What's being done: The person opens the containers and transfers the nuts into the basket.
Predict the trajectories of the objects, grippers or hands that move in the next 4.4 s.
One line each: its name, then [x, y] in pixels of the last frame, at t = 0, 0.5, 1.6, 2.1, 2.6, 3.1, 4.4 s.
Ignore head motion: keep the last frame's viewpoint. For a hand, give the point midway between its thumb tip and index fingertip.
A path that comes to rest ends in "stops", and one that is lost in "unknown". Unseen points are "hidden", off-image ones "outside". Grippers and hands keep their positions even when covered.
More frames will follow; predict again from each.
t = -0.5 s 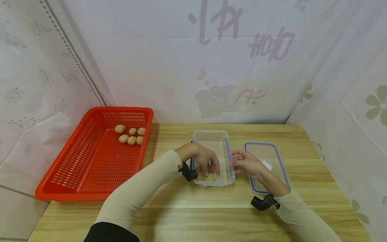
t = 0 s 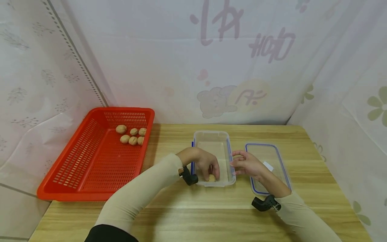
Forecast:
tan walnut: [211, 178] [212, 178] [216, 160] [211, 142] [196, 131] [174, 123] [123, 123]
left hand: [207, 181] [206, 183] [213, 163] [210, 144] [195, 132] [171, 123] [119, 121]

